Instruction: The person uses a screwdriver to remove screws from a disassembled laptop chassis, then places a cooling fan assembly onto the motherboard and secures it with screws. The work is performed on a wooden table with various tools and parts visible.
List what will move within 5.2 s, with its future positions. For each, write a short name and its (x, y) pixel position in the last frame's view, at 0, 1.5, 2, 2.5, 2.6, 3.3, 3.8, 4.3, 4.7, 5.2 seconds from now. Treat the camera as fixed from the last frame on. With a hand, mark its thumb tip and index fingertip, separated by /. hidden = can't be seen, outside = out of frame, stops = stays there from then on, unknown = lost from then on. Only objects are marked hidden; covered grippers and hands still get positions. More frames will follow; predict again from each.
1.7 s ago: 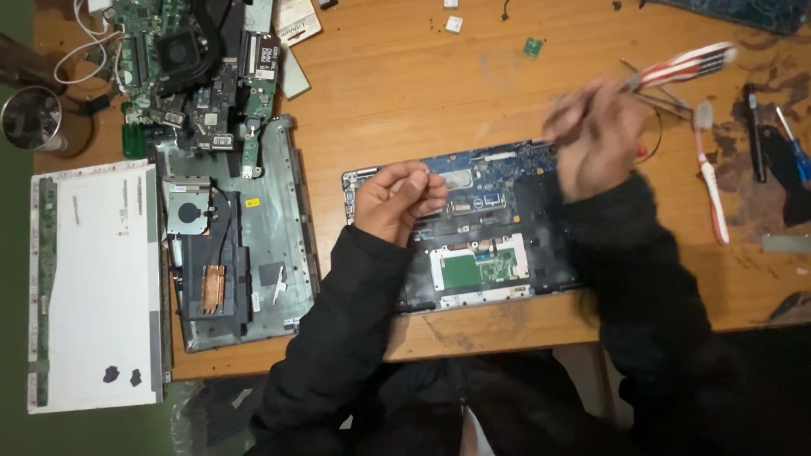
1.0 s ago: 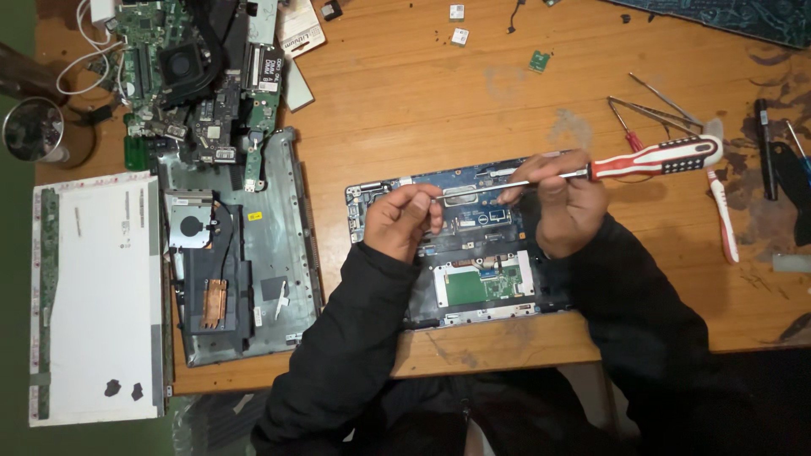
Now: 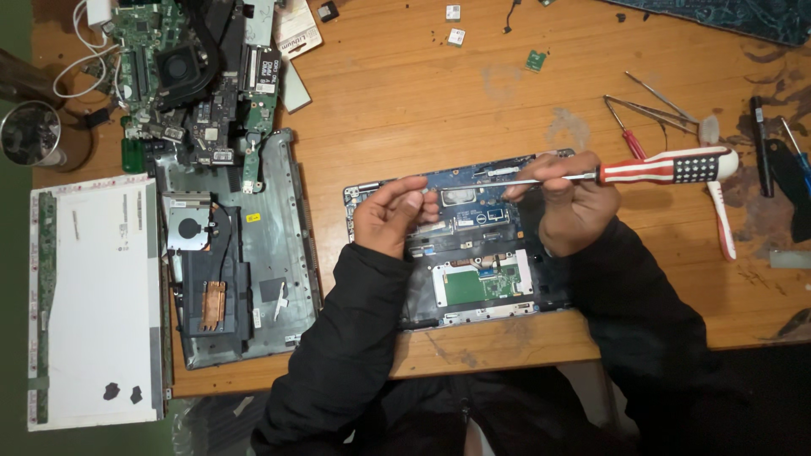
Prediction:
stars-and-stripes handled screwdriver: (606, 174) (584, 200) (586, 200) (585, 199) (584, 198) (586, 197) (582, 195) (590, 189) (587, 202) (575, 214)
left hand: (417, 197)/(423, 183) (425, 203)/(425, 182) (413, 196)/(417, 180) (411, 195)/(423, 189) (408, 195)/(424, 189) (421, 200)/(432, 198) (420, 200)/(433, 201) (408, 191)/(416, 177) stops
right hand: (552, 186)/(544, 176) (523, 202)/(525, 199) (527, 203)/(526, 194) (527, 207)/(525, 195) (525, 206)/(524, 194) (532, 207)/(526, 194) (527, 202)/(522, 192) (544, 201)/(535, 190) (530, 204)/(529, 193) (513, 207)/(514, 208)

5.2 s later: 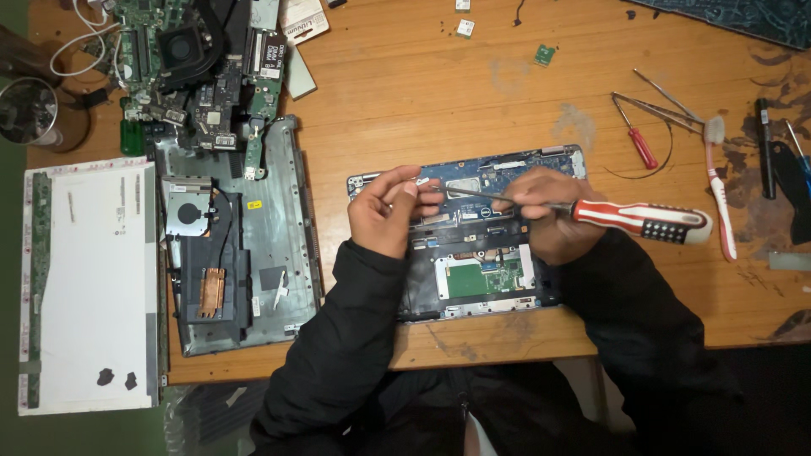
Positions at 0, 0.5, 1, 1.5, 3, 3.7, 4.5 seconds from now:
stars-and-stripes handled screwdriver: (585, 212) (579, 215) (574, 220) (570, 223) (450, 176) (427, 189) (408, 191)
left hand: (411, 185)/(417, 170) (420, 189)/(419, 167) (420, 191)/(415, 163) (420, 192)/(410, 155) (426, 287)/(383, 240) (417, 279)/(382, 241) (417, 280)/(383, 242)
right hand: (522, 203)/(524, 204) (512, 215)/(518, 206) (509, 220)/(509, 207) (511, 222)/(508, 211) (411, 198)/(408, 202) (401, 218)/(400, 217) (390, 222)/(386, 221)

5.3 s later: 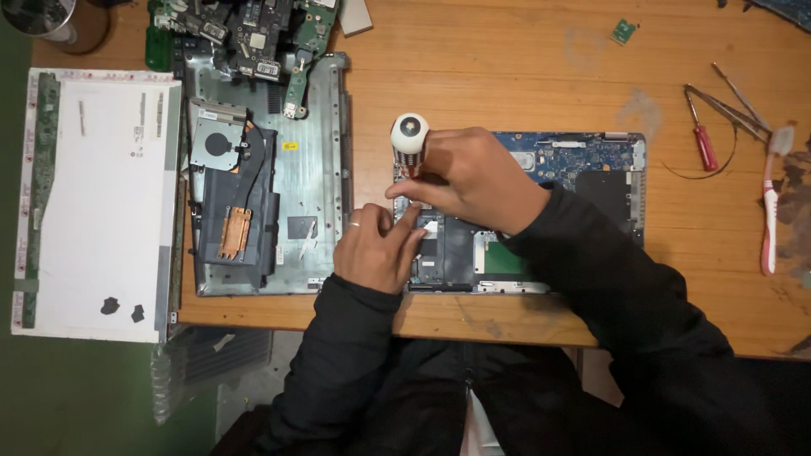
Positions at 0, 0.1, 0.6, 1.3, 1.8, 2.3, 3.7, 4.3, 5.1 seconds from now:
stars-and-stripes handled screwdriver: (409, 152) (409, 152) (413, 142) (417, 150) (402, 149) (398, 146) (388, 169) (385, 174) (378, 179)
left hand: (422, 231)/(417, 205) (421, 233)/(417, 205) (419, 233)/(417, 204) (417, 231)/(415, 207) (394, 197)/(399, 183) (401, 195)/(402, 184) (403, 205)/(403, 194) (388, 196)/(393, 194) (389, 202)/(387, 200)
right hand: (396, 199)/(420, 178) (395, 199)/(422, 178) (400, 193)/(405, 179) (389, 203)/(424, 173) (377, 202)/(419, 176) (406, 188)/(405, 172) (396, 203)/(415, 183) (401, 202)/(396, 182) (392, 197)/(408, 188)

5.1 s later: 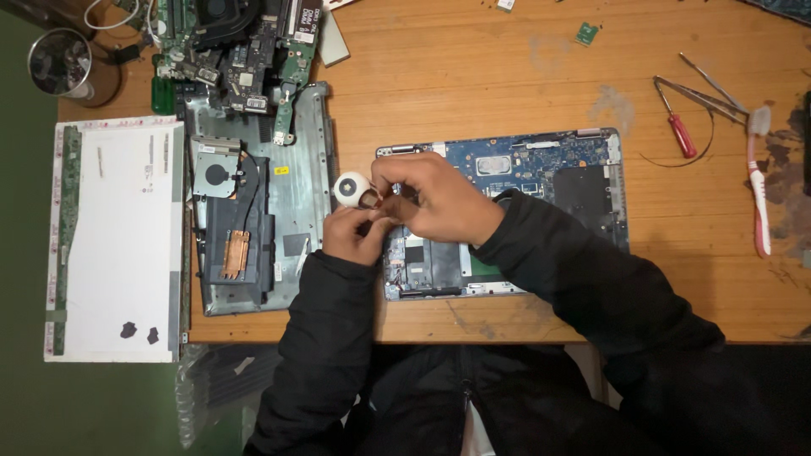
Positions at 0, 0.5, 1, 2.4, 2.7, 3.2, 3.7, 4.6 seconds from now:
stars-and-stripes handled screwdriver: (360, 194) (357, 195) (361, 194) (724, 266) (695, 261) (720, 260) stops
left hand: (385, 217)/(382, 215) (375, 218)/(380, 216) (377, 218)/(383, 214) (403, 283)/(396, 267) (386, 281)/(383, 274) (389, 276)/(394, 273) (394, 274)/(394, 263) (385, 256)/(390, 238)
right hand: (374, 209)/(388, 199) (378, 209)/(388, 198) (381, 210)/(391, 197) (697, 243)/(709, 241) (673, 234)/(687, 230) (694, 235)/(710, 231) stops

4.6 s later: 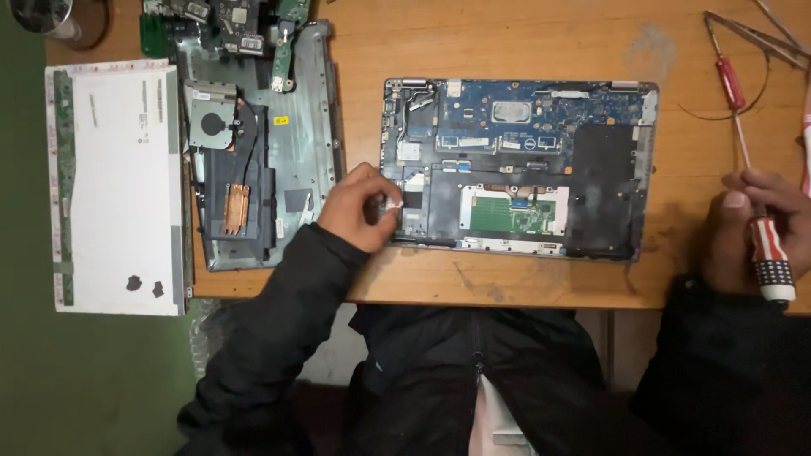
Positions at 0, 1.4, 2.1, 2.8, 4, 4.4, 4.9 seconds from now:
stars-and-stripes handled screwdriver: (762, 225) (774, 228) (790, 228) (767, 192) stops
left hand: (391, 214)/(397, 195) (410, 220)/(404, 215) (407, 224)/(408, 214) (406, 224)/(409, 213) (398, 226)/(398, 216) stops
right hand: (734, 198)/(754, 196) (748, 204)/(759, 195) (764, 192)/(773, 179) (768, 180)/(763, 163) (417, 234)/(406, 221) (417, 234)/(409, 218) (423, 247)/(414, 225)

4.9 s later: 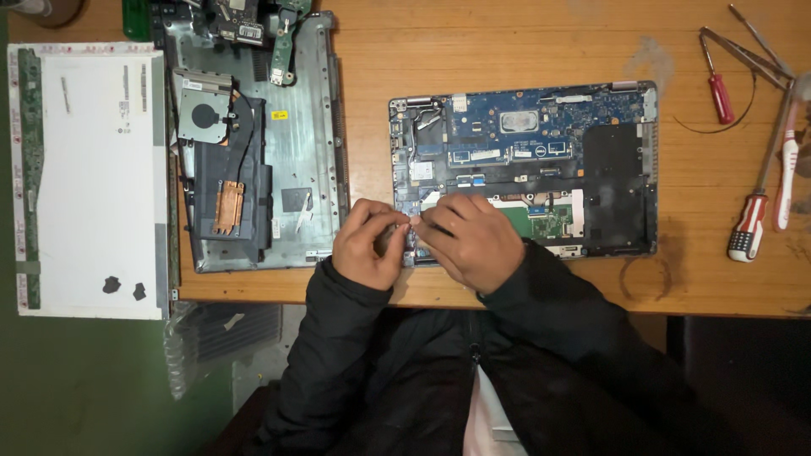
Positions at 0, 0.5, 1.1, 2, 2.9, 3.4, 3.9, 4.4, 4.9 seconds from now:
left hand: (402, 227)/(403, 217) (402, 231)/(405, 221) (407, 230)/(404, 219) (404, 225)/(407, 214) (406, 229)/(408, 217) (408, 229)/(408, 217) (408, 224)/(407, 214) (383, 231)/(383, 220) (280, 256)/(276, 248)
right hand: (426, 248)/(418, 226) (427, 273)/(418, 228) (432, 228)/(425, 210) (421, 228)/(420, 215) (425, 229)/(419, 217) (421, 232)/(420, 221) (423, 226)/(425, 218) (429, 224)/(426, 216) (439, 236)/(413, 222)

